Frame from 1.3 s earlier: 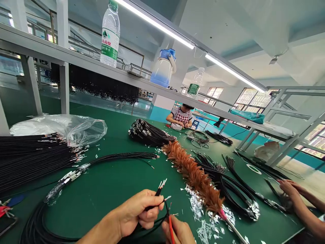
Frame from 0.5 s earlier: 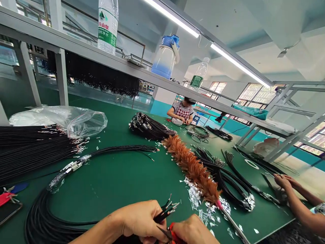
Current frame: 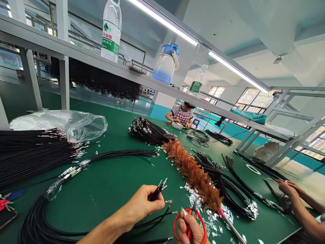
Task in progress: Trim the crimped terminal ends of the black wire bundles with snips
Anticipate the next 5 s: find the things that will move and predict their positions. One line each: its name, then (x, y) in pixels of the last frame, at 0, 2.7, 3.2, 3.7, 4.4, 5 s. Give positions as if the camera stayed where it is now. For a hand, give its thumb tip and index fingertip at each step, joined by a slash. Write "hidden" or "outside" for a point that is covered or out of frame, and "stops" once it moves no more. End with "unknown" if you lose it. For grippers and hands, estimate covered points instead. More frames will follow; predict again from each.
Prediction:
red-handled snips: (189, 224) hidden (185, 216) (192, 207) (182, 213) (190, 209)
bunch of black wires: (153, 197) (155, 201) (155, 196) (162, 207) (154, 197) (157, 199)
left hand: (168, 205)/(164, 207) (166, 198)/(163, 205) (166, 194)/(164, 203) (174, 209)/(168, 212) (168, 191)/(164, 205) (171, 197)/(171, 208)

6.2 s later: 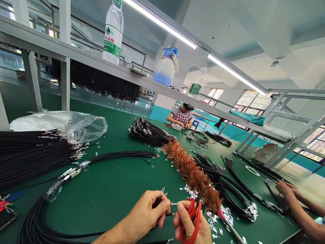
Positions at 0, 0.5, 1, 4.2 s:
bunch of black wires: (158, 202) (157, 200) (158, 203) (163, 214)
left hand: (173, 201)/(170, 214) (172, 195)/(169, 212) (173, 199)/(169, 210) (175, 218)/(172, 231)

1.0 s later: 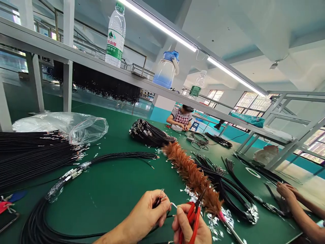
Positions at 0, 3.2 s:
bunch of black wires: (158, 203) (163, 214)
left hand: (173, 200)/(169, 210) (175, 218)/(172, 232)

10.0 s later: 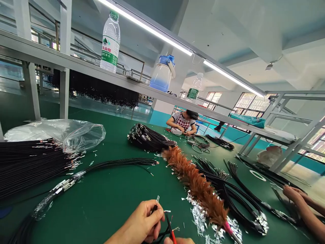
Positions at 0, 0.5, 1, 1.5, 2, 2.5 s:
red-handled snips: hidden hidden (186, 230) (180, 238) (184, 224) (184, 217)
bunch of black wires: (153, 211) (153, 213) (153, 213) (154, 227) (155, 224) (153, 210)
left hand: (167, 206)/(163, 218) (167, 206)/(162, 218) (167, 211)/(164, 226) (169, 239)/outside (169, 237)/(165, 240) (165, 209)/(162, 213)

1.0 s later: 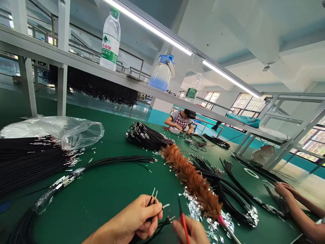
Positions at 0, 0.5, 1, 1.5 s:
red-handled snips: (183, 220) (176, 227) (181, 215) (181, 209)
bunch of black wires: (151, 205) (153, 218) (154, 215) (151, 202)
left hand: (165, 203)/(162, 217) (166, 228)/(163, 242) (167, 226)/(163, 229) (163, 202)/(160, 205)
right hand: (175, 214)/(176, 228) (181, 234)/(183, 237) (169, 225)/(170, 235) (169, 202)/(165, 203)

